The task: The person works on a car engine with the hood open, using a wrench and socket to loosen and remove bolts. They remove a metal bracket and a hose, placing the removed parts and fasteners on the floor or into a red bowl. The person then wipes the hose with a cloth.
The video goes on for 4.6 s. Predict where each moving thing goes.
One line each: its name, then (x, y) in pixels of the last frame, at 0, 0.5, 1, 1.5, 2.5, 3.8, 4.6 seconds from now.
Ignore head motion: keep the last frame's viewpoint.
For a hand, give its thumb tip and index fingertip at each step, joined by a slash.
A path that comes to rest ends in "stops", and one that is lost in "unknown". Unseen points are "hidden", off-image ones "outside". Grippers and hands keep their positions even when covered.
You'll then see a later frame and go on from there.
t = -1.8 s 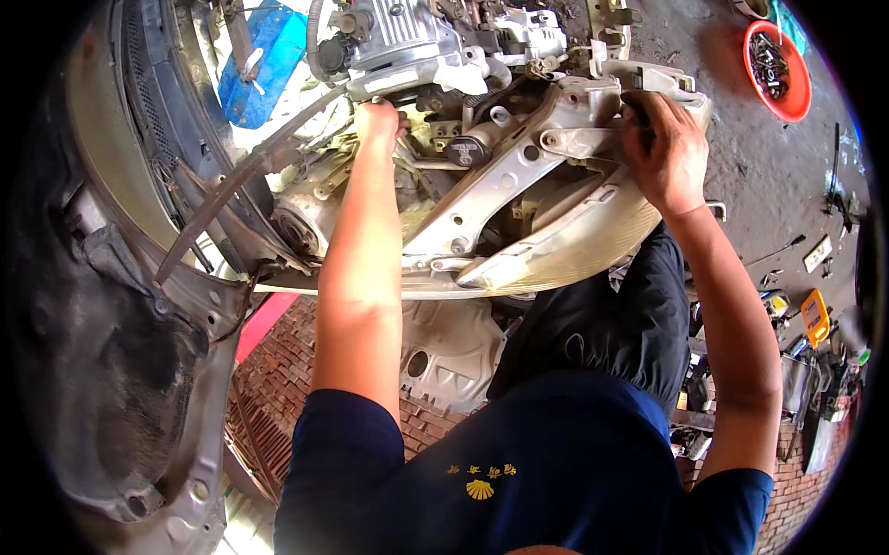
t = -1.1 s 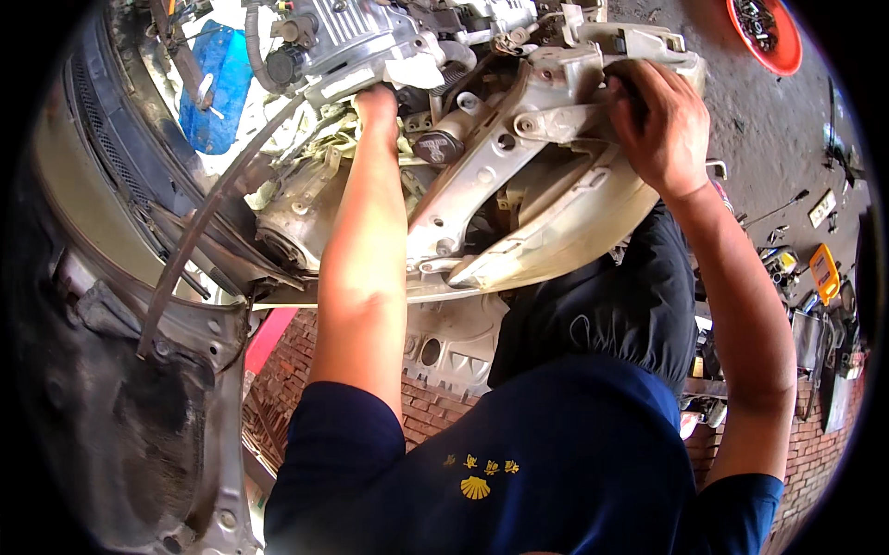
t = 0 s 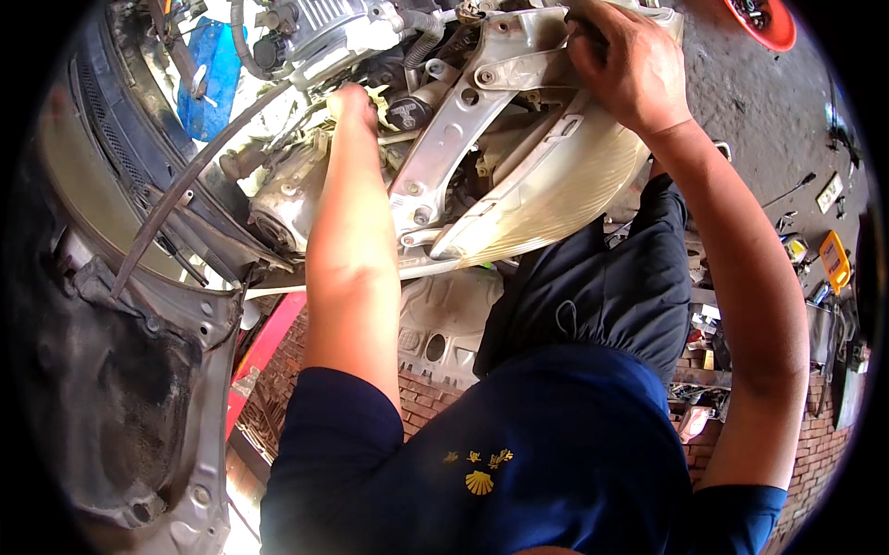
left hand: (352, 86)/(355, 85) (330, 95)/(336, 93) (306, 99)/(309, 99) (320, 93)/(329, 91) (343, 78)/(348, 82) (309, 100)/(308, 104) (318, 90)/(332, 89)
right hand: (582, 39)/(591, 33) (571, 35)/(582, 30) (576, 35)/(586, 32) (575, 33)/(578, 13) (564, 28)/(565, 11) (569, 23)/(573, 22) (580, 34)/(583, 21)

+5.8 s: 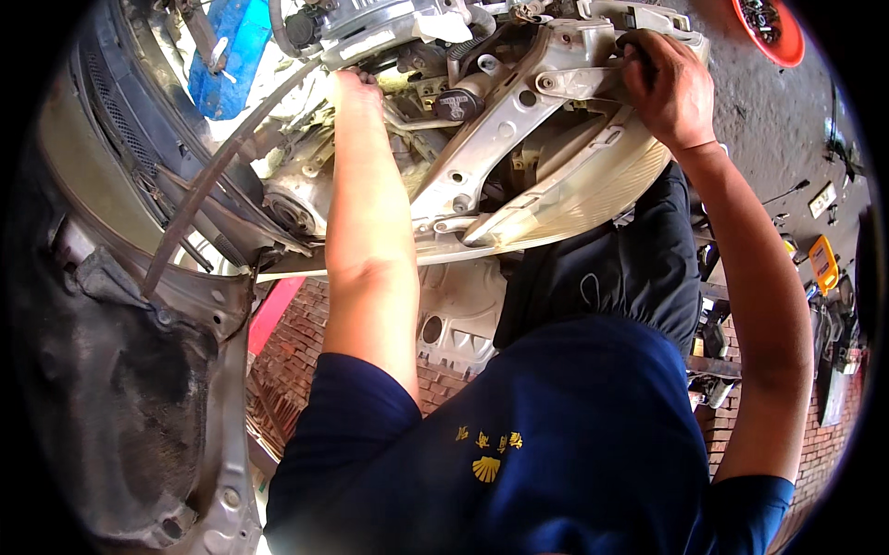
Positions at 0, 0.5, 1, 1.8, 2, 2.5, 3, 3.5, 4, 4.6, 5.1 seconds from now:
left hand: (344, 66)/(350, 59) (358, 50)/(367, 45) (372, 32)/(380, 28) (382, 32)/(390, 27) (386, 28)/(394, 23) (392, 23)/(399, 18) (391, 15)/(398, 10) (376, 47)/(382, 42) (362, 63)/(365, 60) stops
right hand: (631, 55)/(634, 39) (639, 59)/(640, 45) (648, 72)/(644, 55) (641, 77)/(644, 62) (640, 78)/(645, 64) (643, 76)/(644, 60) (642, 74)/(643, 58) (636, 54)/(639, 39) stops

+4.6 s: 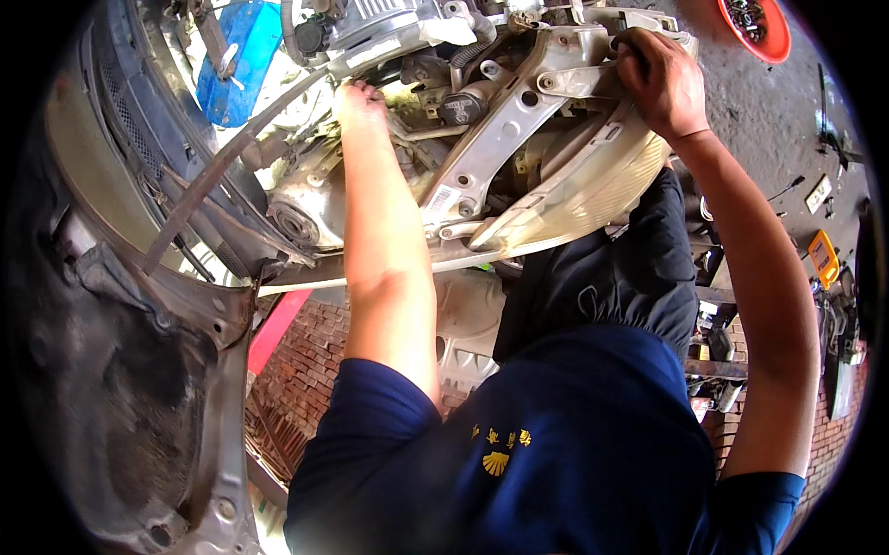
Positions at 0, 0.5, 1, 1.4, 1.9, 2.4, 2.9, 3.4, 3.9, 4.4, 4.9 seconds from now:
left hand: (354, 81)/(354, 78) (357, 80)/(357, 78) (379, 76)/(383, 82) (390, 72)/(385, 78) (380, 73)/(384, 75) (366, 78)/(375, 78) (349, 84)/(347, 84) (353, 77)/(362, 75) (338, 102)/(366, 95) (343, 104)/(372, 101) (361, 95)/(377, 88)
right hand: (626, 51)/(625, 35) (629, 52)/(628, 38) (625, 52)/(627, 40) (626, 53)/(626, 40) (625, 53)/(625, 39) (625, 53)/(626, 39) (625, 52)/(625, 38) (629, 58)/(635, 45) (626, 73)/(629, 56) (622, 86)/(625, 65) (632, 80)/(629, 57)

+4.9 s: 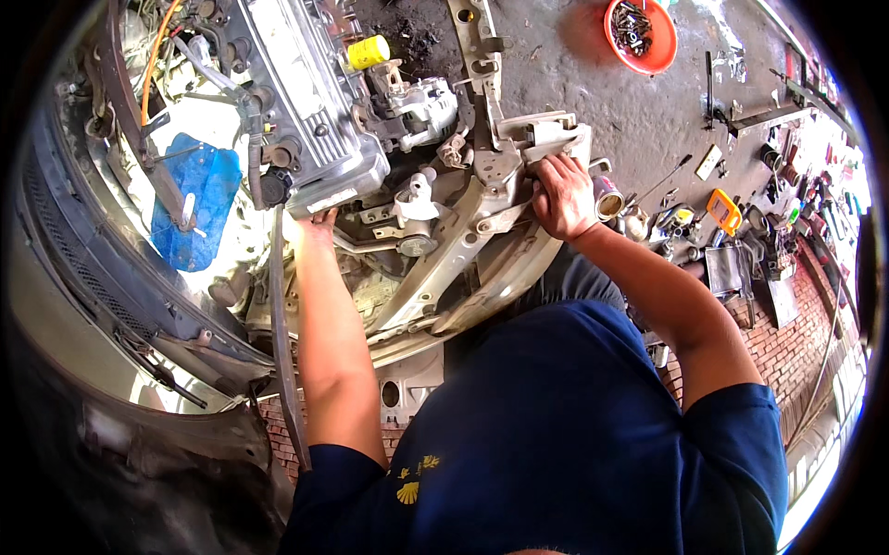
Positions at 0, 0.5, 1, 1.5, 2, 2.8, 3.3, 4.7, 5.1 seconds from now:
narrow metal bracket: hidden hidden hidden hidden (571, 334) (589, 439) (498, 338) (492, 317) (496, 372)
small dark metal part: hidden hidden hidden hidden (372, 329) (402, 321) hidden hidden (350, 303)
left hand: (291, 202)/(303, 191) (304, 172)/(316, 161) (288, 176)/(297, 165) (277, 176)/(283, 164) (359, 318)/(373, 305) (416, 317)/(395, 302) (331, 164)/(328, 170) (332, 162)/(321, 158) (362, 301)/(349, 289)
right hand: (540, 192)/(537, 173) (543, 189)/(541, 174) (537, 183)/(539, 169) (528, 173)/(532, 159) (540, 179)/(541, 162) (588, 274)/(577, 264) (517, 227)/(505, 210) (509, 229)/(494, 213) (508, 220)/(496, 204)

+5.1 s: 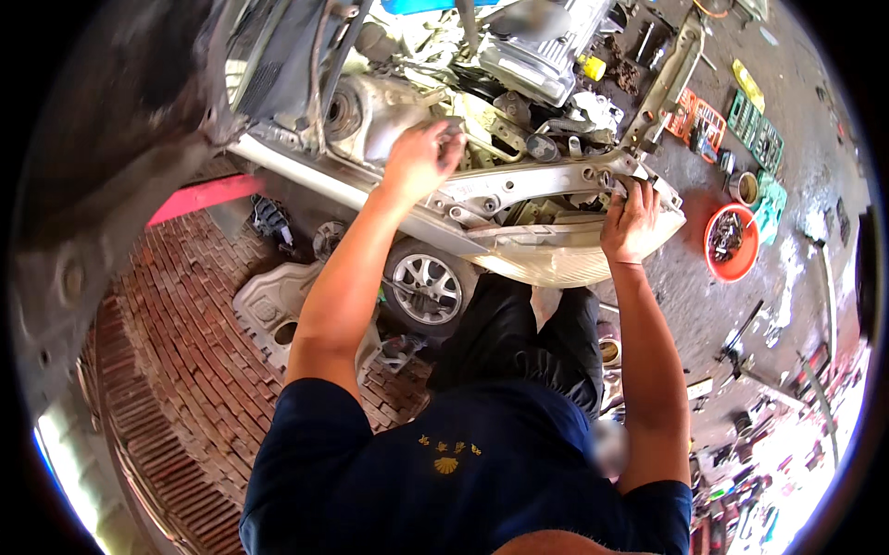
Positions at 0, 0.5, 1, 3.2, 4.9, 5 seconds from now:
long black rubber hose: (468, 21) (468, 21) (468, 21) (786, 411) (702, 308) (702, 308)
narrow metal bracket: (620, 187) (699, 194) (733, 230) (668, 178) stops
small dark metal part: (447, 135) (381, 162) (397, 152) (362, 155) (347, 149) (338, 160)
left hand: (464, 137)/(456, 129) (391, 151)/(386, 156) (404, 147)/(389, 149) (383, 146)/(365, 146) (356, 134)/(357, 143) (348, 136)/(361, 147)
right hand: (616, 195)/(619, 176) (684, 222)/(689, 219) (716, 244)/(720, 246) unknown

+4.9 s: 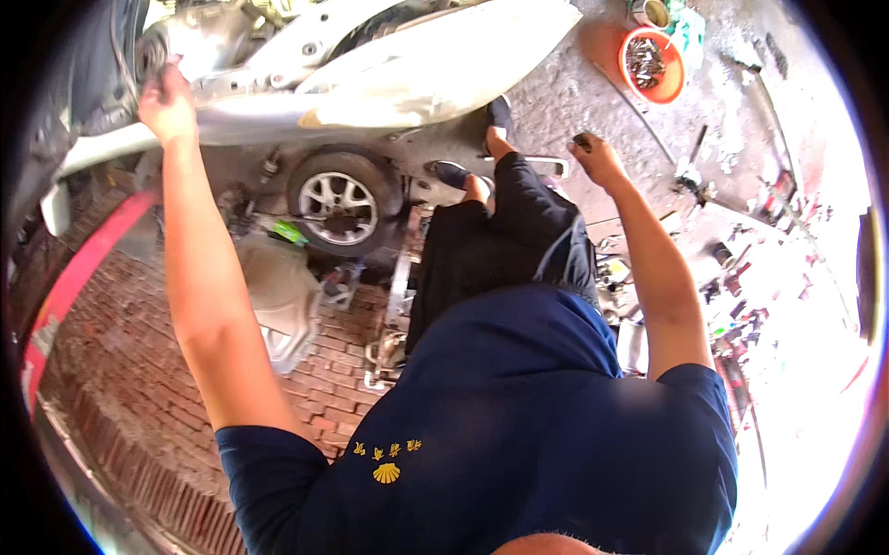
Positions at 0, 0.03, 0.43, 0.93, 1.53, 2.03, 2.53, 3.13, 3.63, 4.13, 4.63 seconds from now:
small dark metal part: (158, 86) (149, 99) (324, 295) (346, 294) (480, 257) (527, 205) (533, 187) (497, 210) (455, 294) (450, 280) (392, 302)
chrome socket: hidden hidden hidden hidden hidden hidden hidden (506, 195) (459, 285) (455, 272) (395, 294)
ratchet wrench: (416, 128) (416, 128) (416, 128) (416, 128) (416, 128) (416, 128) (416, 128) (416, 128) (416, 128) (409, 130) (448, 210)
left hand: (160, 65)/(168, 75) (150, 70)/(168, 75) (319, 280)/(332, 290) (345, 278)/(348, 273) (490, 246)/(486, 254) (534, 199)/(530, 206) (540, 182)/(537, 186) (511, 195)/(504, 188) (461, 283)/(455, 284) (460, 270)/(449, 272) (402, 293)/(391, 290)
right hand: (569, 146)/(577, 141) (569, 147)/(577, 142) (574, 152)/(586, 146) (614, 152)/(624, 147) (647, 88)/(650, 88) (641, 68)/(646, 71) (634, 59)/(627, 56) (518, 191)/(498, 186) (451, 161)/(447, 150) (422, 131)/(417, 126) (465, 217)/(470, 209)

